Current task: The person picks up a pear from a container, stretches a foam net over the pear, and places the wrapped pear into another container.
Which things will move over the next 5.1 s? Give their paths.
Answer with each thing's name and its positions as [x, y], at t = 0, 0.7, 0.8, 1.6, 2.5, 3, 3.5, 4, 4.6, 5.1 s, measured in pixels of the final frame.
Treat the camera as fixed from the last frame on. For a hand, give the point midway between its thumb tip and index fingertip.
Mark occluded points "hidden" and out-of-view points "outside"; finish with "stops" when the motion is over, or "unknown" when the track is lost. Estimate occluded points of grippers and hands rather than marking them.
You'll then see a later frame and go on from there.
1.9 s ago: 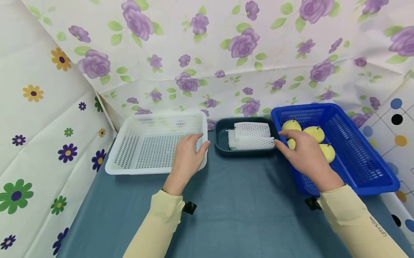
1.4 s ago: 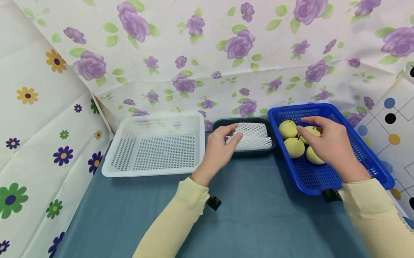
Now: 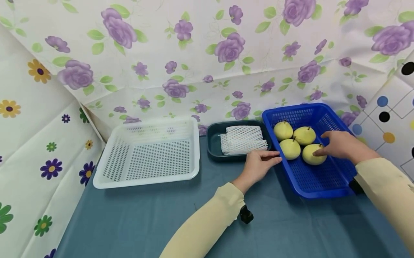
yellow pear: [314, 155] [313, 154] [313, 154] [311, 152] [312, 141] [312, 135] [308, 133] [302, 134] [289, 137] [269, 147]
left hand: [277, 155] [279, 155] [279, 155] [279, 155] [279, 155] [278, 155] [278, 156] [277, 156] [266, 149] [247, 144]
right hand: [311, 145] [308, 151] [307, 151] [306, 153] [307, 141] [308, 133] [304, 131] [301, 131] [288, 133] [268, 144]

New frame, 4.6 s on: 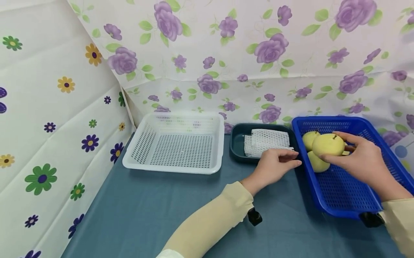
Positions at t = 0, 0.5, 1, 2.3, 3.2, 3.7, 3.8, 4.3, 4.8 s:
yellow pear: [329, 147] [305, 154] [283, 165] [262, 182] stops
left hand: [295, 157] [276, 149] [269, 161] [255, 179] [255, 180] [256, 179] [256, 179] [254, 176] [241, 155]
right hand: [321, 143] [298, 151] [277, 163] [257, 179] [257, 179] [258, 179] [257, 178] [258, 179] [261, 177]

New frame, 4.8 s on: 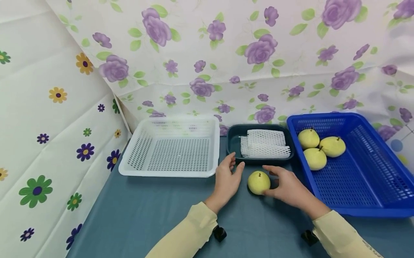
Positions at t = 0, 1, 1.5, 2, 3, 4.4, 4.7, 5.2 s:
white foam net sleeve: [268, 151] [268, 151] [268, 151] [268, 151] [266, 150] [263, 146] [260, 144] [255, 131]
right hand: [258, 177] [266, 162] [270, 155] [268, 148] [272, 150] [272, 147] [268, 147] [264, 138]

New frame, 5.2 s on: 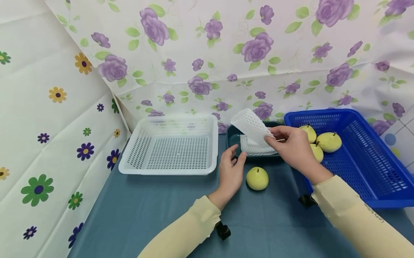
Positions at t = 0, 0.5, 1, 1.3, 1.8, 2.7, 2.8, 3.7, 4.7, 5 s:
white foam net sleeve: [253, 128] [251, 129] [251, 133] [249, 131] [249, 137] [246, 152] [248, 154] [259, 161] [257, 167] [257, 170]
left hand: [238, 147] [245, 140] [248, 144] [242, 141] [242, 143] [243, 146] [246, 146] [249, 149] [247, 158] [246, 161]
right hand: [262, 135] [259, 137] [257, 144] [262, 140] [258, 142] [259, 142] [257, 143] [255, 144] [259, 156] [260, 161]

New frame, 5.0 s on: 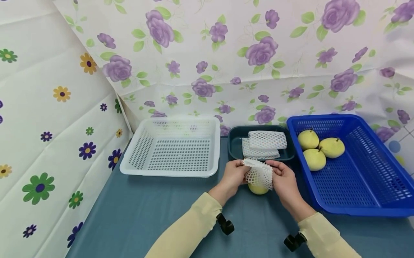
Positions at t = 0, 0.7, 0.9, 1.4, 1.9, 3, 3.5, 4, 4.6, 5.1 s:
left hand: [248, 164] [247, 168] [248, 168] [246, 165] [249, 172] [246, 180] [245, 181] [252, 175] [253, 177] [254, 180]
right hand: [262, 165] [264, 168] [265, 169] [269, 168] [266, 172] [259, 181] [259, 184] [259, 182] stops

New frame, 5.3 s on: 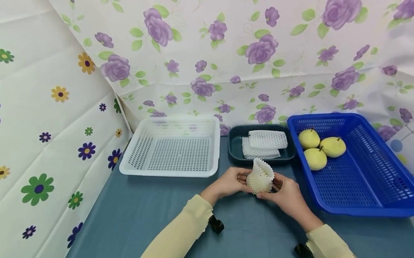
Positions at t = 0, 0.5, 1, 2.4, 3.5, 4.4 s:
yellow pear: [259, 181] [261, 183] [261, 183] [261, 183] [255, 153] [261, 152]
white foam net sleeve: [261, 176] [262, 177] [262, 179] [261, 180] [256, 147] [263, 147]
left hand: [250, 178] [248, 175] [246, 176] [254, 182] [243, 150] [245, 154]
right hand: [258, 181] [268, 177] [270, 178] [257, 181] [262, 157] [264, 153]

